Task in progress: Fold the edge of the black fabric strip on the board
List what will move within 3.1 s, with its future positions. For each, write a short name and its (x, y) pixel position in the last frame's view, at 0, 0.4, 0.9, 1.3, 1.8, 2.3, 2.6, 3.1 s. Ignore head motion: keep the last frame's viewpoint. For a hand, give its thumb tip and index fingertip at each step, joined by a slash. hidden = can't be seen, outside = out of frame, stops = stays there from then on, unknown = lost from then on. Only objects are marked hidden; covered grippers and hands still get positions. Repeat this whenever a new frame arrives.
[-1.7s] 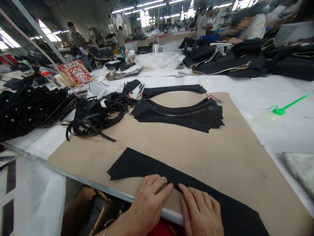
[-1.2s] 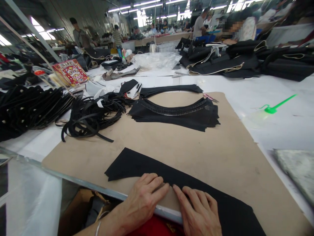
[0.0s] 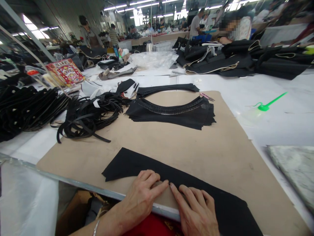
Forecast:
curved black fabric strip: (173, 176) (175, 178) (173, 177) (170, 176) (161, 172) (156, 172) stops
left hand: (156, 188)/(168, 183) (156, 187)/(169, 182) (144, 189)/(157, 180) (129, 181)/(139, 176) (135, 182)/(145, 175) (134, 182)/(143, 175) (134, 182)/(143, 175) (122, 185)/(132, 177)
right hand: (182, 200)/(171, 185) (199, 207)/(194, 191) (197, 212)/(182, 194) unknown

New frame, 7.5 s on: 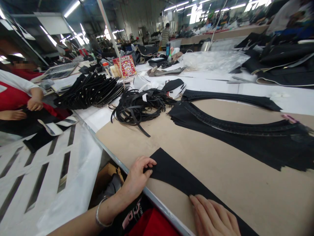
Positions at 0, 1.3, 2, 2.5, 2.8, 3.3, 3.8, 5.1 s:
curved black fabric strip: (193, 187) (197, 188) (204, 192) (206, 191) (204, 197) stops
left hand: (148, 172)/(156, 166) (147, 176)/(152, 168) (176, 186)/(184, 188) (168, 179)/(182, 178) (181, 203)/(195, 203) (181, 201)/(190, 205) (179, 197)/(195, 199) (182, 201)/(187, 203)

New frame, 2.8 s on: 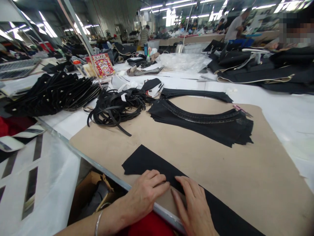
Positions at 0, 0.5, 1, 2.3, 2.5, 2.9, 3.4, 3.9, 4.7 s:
right hand: (177, 190)/(176, 179) (177, 191)/(175, 180) (176, 191)/(174, 180) (176, 191)/(174, 180) (177, 190)/(174, 181) (178, 190)/(173, 181) (178, 191)/(174, 181) (177, 190)/(173, 181) (188, 198)/(172, 189)

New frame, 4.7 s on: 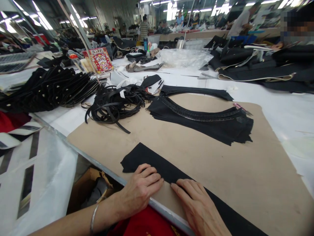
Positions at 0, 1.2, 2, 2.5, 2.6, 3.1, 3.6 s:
curved black fabric strip: (179, 176) (178, 174) (178, 174) (177, 174) (177, 174) (181, 177) (185, 179)

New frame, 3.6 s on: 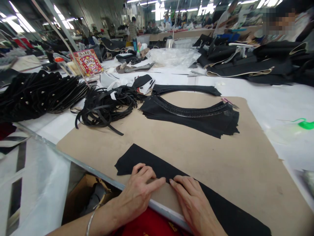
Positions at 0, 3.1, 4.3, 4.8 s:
curved black fabric strip: (178, 174) (183, 194) (179, 185) (156, 167)
left hand: (152, 184)/(166, 183) (152, 168)/(157, 171) (148, 150)/(153, 142) (143, 143)/(144, 140)

